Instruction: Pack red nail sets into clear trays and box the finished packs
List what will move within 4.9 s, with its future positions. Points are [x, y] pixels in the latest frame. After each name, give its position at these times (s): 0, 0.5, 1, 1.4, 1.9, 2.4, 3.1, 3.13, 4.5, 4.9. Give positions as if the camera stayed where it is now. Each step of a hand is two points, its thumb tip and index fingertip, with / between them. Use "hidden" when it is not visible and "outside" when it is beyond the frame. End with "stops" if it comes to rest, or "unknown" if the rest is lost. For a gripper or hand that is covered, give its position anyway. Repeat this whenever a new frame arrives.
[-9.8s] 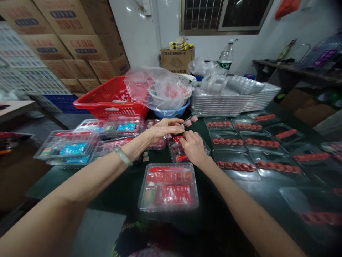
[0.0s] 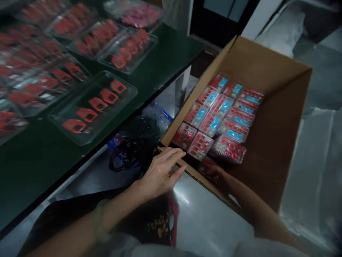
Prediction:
left hand: [182, 166]/[187, 155] outside unknown

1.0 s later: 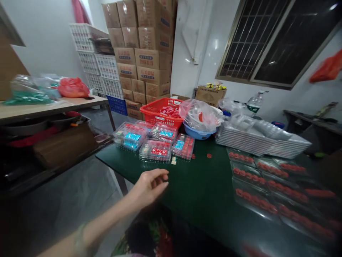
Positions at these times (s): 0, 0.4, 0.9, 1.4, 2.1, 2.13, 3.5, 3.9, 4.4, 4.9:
short stack of nail packs with blue card: [183, 146] [183, 146] [189, 155] [208, 171] [200, 166] [200, 167] [186, 181] [186, 180] [186, 181] [191, 180]
left hand: [168, 185]/[172, 177] [172, 156]/[176, 144] [181, 157]/[187, 152] [203, 186]/[206, 160] [201, 165]/[196, 162] [201, 166]/[196, 164] [185, 180]/[186, 187] [184, 180]/[183, 182] [180, 180]/[181, 178] [182, 180]/[184, 174]
right hand: [236, 221]/[235, 212] [196, 137]/[196, 136] [197, 146]/[196, 147] [218, 169]/[219, 170] [216, 176]/[217, 172] [215, 178]/[215, 175] [199, 189]/[198, 196] [197, 188]/[197, 195] [194, 188]/[198, 195] [197, 189]/[200, 188]

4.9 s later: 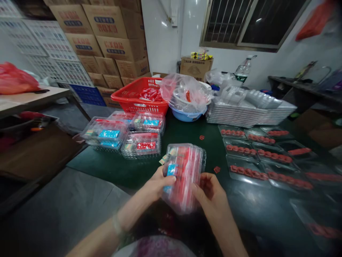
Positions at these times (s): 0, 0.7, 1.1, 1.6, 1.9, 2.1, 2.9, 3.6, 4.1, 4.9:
short stack of nail packs with blue card: [183, 176] [171, 173] [175, 169] [190, 132] [196, 127] stops
stack of open clear trays: [141, 146] [141, 146] [141, 146] [139, 147] [140, 148] [166, 162] [195, 175] stops
clear tray with red card: [141, 142] [141, 142] [141, 142] [138, 143] [139, 145] [166, 158] [196, 171] stops
clear lid with red nails: [248, 172] [248, 172] [248, 172] [248, 172] [248, 172] [248, 172] [246, 172] [198, 182] [199, 163] [196, 162]
left hand: [174, 179]/[176, 167] [154, 158]/[150, 143] [123, 147]/[124, 149] [128, 147]/[127, 148] [131, 151]/[131, 149] [154, 164]/[152, 158] [185, 169]/[181, 159] [178, 206]/[160, 146] [182, 155]/[183, 155] [193, 173]/[196, 155]
right hand: [192, 185]/[195, 180] [210, 161]/[213, 154] [157, 207]/[150, 181] [176, 147]/[170, 138] [154, 156]/[157, 142] [177, 173]/[180, 156] [260, 190]/[255, 190] [222, 225]/[212, 213] [223, 161]/[219, 156] [203, 155]/[201, 156]

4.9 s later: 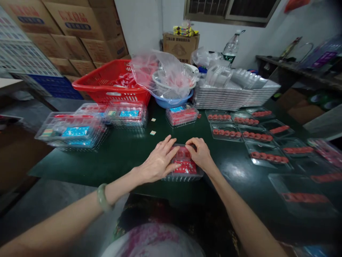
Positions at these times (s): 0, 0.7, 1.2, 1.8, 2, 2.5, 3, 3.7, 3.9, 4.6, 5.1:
short stack of nail packs with blue card: [182, 115] [182, 115] [182, 115] [183, 116] [184, 114] [178, 126] [174, 126] stops
clear tray with red card: [182, 162] [178, 138] [186, 110] [184, 110] [185, 110] [179, 122] [174, 120] stops
clear lid with red nails: [181, 154] [178, 136] [186, 108] [183, 108] [184, 109] [178, 120] [174, 118] stops
clear lid with red nails: [226, 133] [226, 133] [226, 133] [226, 133] [226, 133] [226, 133] [225, 132] [219, 145] [213, 153] [131, 187] [175, 161]
left hand: [177, 166]/[180, 147] [174, 150]/[180, 128] [189, 117]/[186, 100] [185, 121]/[184, 105] [183, 125]/[184, 103] [173, 134]/[182, 113] [172, 161]/[179, 134] [168, 157]/[168, 134] [183, 167]/[175, 130] [115, 195]/[106, 145] [148, 177]/[146, 160]
right hand: [188, 146]/[187, 147] [206, 154]/[204, 147] [199, 162]/[198, 153] [203, 154]/[202, 146] [203, 113]/[198, 115] [193, 119]/[188, 121] [228, 142]/[225, 138] [230, 159]/[226, 157] [223, 190]/[214, 182] [146, 241]/[137, 239] [189, 161]/[180, 162]

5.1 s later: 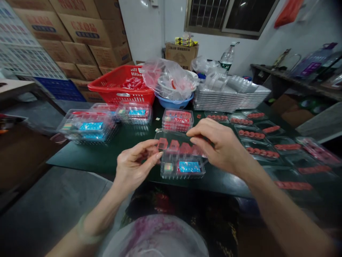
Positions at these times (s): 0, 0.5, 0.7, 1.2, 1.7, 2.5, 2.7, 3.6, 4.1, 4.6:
clear tray with blue card: [183, 163] [183, 163] [184, 162] [186, 162] [183, 150] [180, 115] stops
clear lid with red nails: [181, 147] [183, 156] [184, 157] [186, 156] [183, 147] [180, 112] stops
clear lid with red nails: [217, 117] [217, 117] [217, 117] [217, 117] [217, 117] [217, 117] [217, 117] [211, 135] [187, 157] [181, 159]
left hand: [161, 156]/[159, 143] [168, 156]/[164, 157] [168, 155]/[163, 151] [182, 176]/[180, 145] [176, 164]/[181, 139] [178, 122]/[181, 105] [176, 121]/[177, 102] [168, 158]/[170, 142] [174, 161]/[174, 147] [169, 154]/[163, 160]
right hand: [194, 140]/[187, 141] [184, 144]/[179, 144] [183, 144]/[179, 143] [193, 137]/[189, 133] [216, 156]/[213, 152] [203, 158]/[199, 152] [216, 136]/[214, 131] [220, 143]/[219, 147] [211, 174]/[201, 173] [185, 146]/[183, 149]

